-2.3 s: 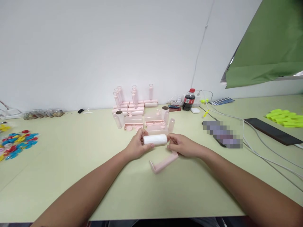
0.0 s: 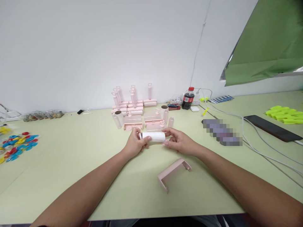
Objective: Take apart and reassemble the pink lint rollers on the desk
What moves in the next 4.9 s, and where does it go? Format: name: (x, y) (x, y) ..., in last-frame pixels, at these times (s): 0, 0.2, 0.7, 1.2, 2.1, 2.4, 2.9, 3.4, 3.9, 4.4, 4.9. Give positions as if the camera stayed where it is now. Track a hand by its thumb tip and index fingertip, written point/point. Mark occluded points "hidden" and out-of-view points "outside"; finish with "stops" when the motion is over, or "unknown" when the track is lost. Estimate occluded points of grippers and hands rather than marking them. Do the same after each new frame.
white lint roll: (153, 136) (155, 137) (179, 130) (176, 130) (174, 126) stops
pink roller frame: (173, 171) (173, 171) (173, 171) (173, 171) (160, 158) (159, 144) (159, 134) stops
round pink end cap: (141, 136) (143, 137) (147, 141) (152, 145) (152, 145) (152, 145) (152, 145) (153, 146) (154, 141) stops
left hand: (152, 137)/(140, 133) (152, 136)/(142, 135) (154, 143)/(152, 143) (152, 143)/(152, 139) (155, 160)/(149, 164) (151, 144)/(146, 149) (148, 137)/(150, 139) (152, 148)/(150, 149) (151, 143)/(150, 146) (152, 143)/(151, 145) (153, 143)/(154, 144)
right hand: (165, 143)/(161, 132) (164, 142)/(161, 133) (178, 126)/(180, 117) (174, 130)/(178, 121) (176, 134)/(182, 138) (166, 143)/(161, 139) (168, 139)/(163, 132) (169, 148)/(170, 148) (168, 142)/(170, 149) (165, 143)/(167, 147) (163, 146)/(164, 148)

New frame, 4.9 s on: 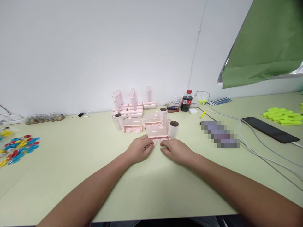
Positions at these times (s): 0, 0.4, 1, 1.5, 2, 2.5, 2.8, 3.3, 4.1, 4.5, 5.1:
pink roller frame: (150, 104) (150, 104) (150, 104) (152, 89) (167, 138) (160, 125) (132, 123) (110, 123) (111, 126) (115, 127) (117, 129)
translucent roller cover: (150, 107) (150, 107) (150, 107) (152, 93) (178, 146) (171, 126) (141, 124) (120, 123) (129, 136) (130, 137) (134, 135)
white lint roll: hidden hidden hidden hidden hidden hidden hidden (119, 122) (117, 125) (121, 127) (124, 129)
translucent pink roller handle: (149, 96) (149, 96) (147, 98) (147, 78) (148, 115) (140, 122) (116, 122) (94, 124) (100, 127) (106, 125) (102, 126)
pink handle plug with hanging loop: (149, 89) (149, 89) (147, 78) (145, 67) (137, 102) (123, 120) (100, 120) (76, 125) (92, 128) (98, 124) (87, 124)
left hand: (152, 146)/(153, 147) (149, 108)/(150, 107) (149, 95)/(149, 91) (149, 83)/(148, 66) (148, 121)/(136, 93) (124, 131)/(121, 121) (107, 121)/(99, 120) (110, 122)/(111, 121) (108, 123)/(112, 123) (113, 124)/(116, 124) (115, 124)/(115, 126)
right hand: (163, 148)/(163, 150) (162, 151)/(162, 154) (162, 155)/(160, 155) (161, 154)/(154, 147) (159, 147)/(160, 128) (162, 135)/(163, 126) (136, 134)/(140, 127) (118, 128)/(120, 123) (134, 142)/(133, 135) (136, 138)/(137, 135) (136, 134)/(130, 127)

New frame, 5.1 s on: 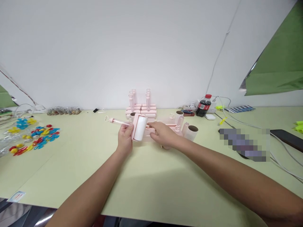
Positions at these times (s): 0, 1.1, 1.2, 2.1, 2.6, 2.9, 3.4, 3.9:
pink roller frame: (135, 127) (171, 149) (170, 149) (175, 144) (153, 149) (125, 146) (126, 143) (129, 139)
white lint roll: (141, 128) (173, 153) (173, 153) (178, 147) (181, 141) (173, 146) (170, 151) (171, 154)
round pink end cap: hidden hidden hidden hidden (181, 133) (170, 140) (163, 145) (162, 149)
translucent pink roller handle: (122, 123) (157, 158) (157, 157) (161, 154) hidden hidden hidden (119, 139)
pink handle plug with hanging loop: (110, 120) (144, 158) (144, 157) (151, 153) (130, 145) (120, 142) (109, 138) (111, 138)
left hand: (133, 122)/(131, 123) (173, 158)/(175, 149) (173, 159)/(173, 150) (170, 149)/(169, 145) (149, 136)/(152, 132) (127, 135)/(128, 135) (132, 129)/(131, 130) (162, 151)/(167, 147)
right hand: (151, 134)/(145, 126) (170, 159)/(166, 149) (169, 160)/(168, 150) (169, 152)/(170, 146) (174, 147)/(174, 141) (168, 156)/(166, 145) (167, 162)/(163, 146) (168, 164)/(162, 148)

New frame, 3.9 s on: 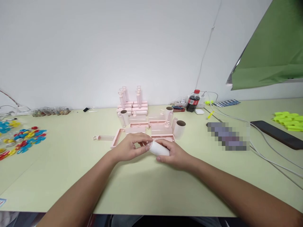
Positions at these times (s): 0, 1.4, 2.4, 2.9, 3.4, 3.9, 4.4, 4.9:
white lint roll: (160, 149) (158, 149) (158, 149) (160, 151) (151, 142) (145, 136) (117, 133) (120, 129)
round pink end cap: (151, 146) (129, 127) (143, 145) (144, 146) stops
round pink end cap: hidden hidden hidden hidden (163, 146) (162, 149) (159, 156) (156, 157)
left hand: (150, 148)/(156, 143) (130, 130)/(130, 128) (141, 142)/(142, 141) (156, 153)/(156, 140) (146, 138)/(145, 133) (140, 134)/(136, 121) (119, 128)/(119, 120) (123, 128)/(121, 119)
right hand: (157, 160)/(152, 144) (157, 157)/(153, 146) (158, 155)/(153, 146) (162, 141)/(154, 148) (163, 142)/(154, 142) (164, 147)/(156, 140) (162, 161)/(156, 155) (156, 160)/(155, 160)

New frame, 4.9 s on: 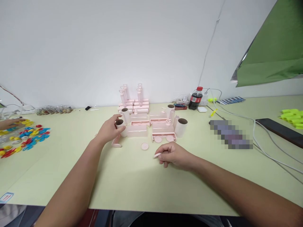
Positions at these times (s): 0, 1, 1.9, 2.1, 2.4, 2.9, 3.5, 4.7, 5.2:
pink roller frame: (116, 143) hidden (115, 138) (108, 133) (134, 150) (148, 158) (148, 156) (137, 140) (139, 139)
round pink end cap: (157, 155) (136, 144) stops
translucent pink roller handle: (108, 136) (108, 136) (97, 138) (95, 139) (120, 145) (134, 151) hidden (121, 138) (124, 138)
pink handle plug with hanging loop: (99, 135) (99, 135) (86, 145) (82, 147) hidden hidden hidden hidden hidden
left hand: (124, 126)/(122, 117) (134, 147)/(131, 150) (112, 138)/(112, 137) (104, 138)/(102, 139) (129, 155)/(133, 150) (146, 165)/(149, 160) (149, 164)/(151, 165) (125, 144)/(120, 145) (131, 144)/(127, 145)
right hand: (157, 158)/(156, 158) (150, 171)/(143, 161) (147, 167)/(140, 157) (147, 163)/(141, 155) (146, 157)/(140, 157) (146, 156)/(147, 167) (146, 155)/(146, 166) (141, 180)/(137, 165) (126, 175)/(131, 151)

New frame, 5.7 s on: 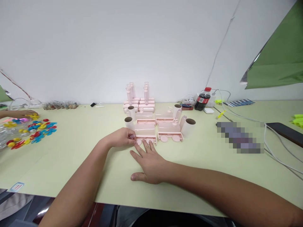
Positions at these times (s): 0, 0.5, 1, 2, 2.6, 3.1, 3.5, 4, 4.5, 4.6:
translucent pink roller handle: (131, 136) (129, 132) (127, 133) (130, 130) (129, 130) (128, 132) (124, 134) (123, 141) (134, 132) (137, 132)
pink handle plug with hanging loop: hidden hidden hidden hidden hidden hidden (116, 143) (115, 150) (139, 143) (143, 143)
left hand: (136, 143)/(132, 143) (137, 137)/(131, 139) (131, 138)/(128, 139) (134, 134)/(137, 124) (135, 134)/(136, 126) (134, 133)/(133, 130) (134, 130)/(133, 131) (136, 133)/(132, 137) (136, 119)/(135, 124) (137, 119)/(138, 122)
right hand: (130, 182)/(131, 152) (130, 170)/(132, 150) (131, 168)/(131, 148) (128, 164)/(130, 147) (129, 163)/(131, 147) (129, 163)/(131, 148) (129, 162)/(132, 146) (131, 160)/(134, 144) (135, 146)/(134, 140) (137, 143)/(136, 143)

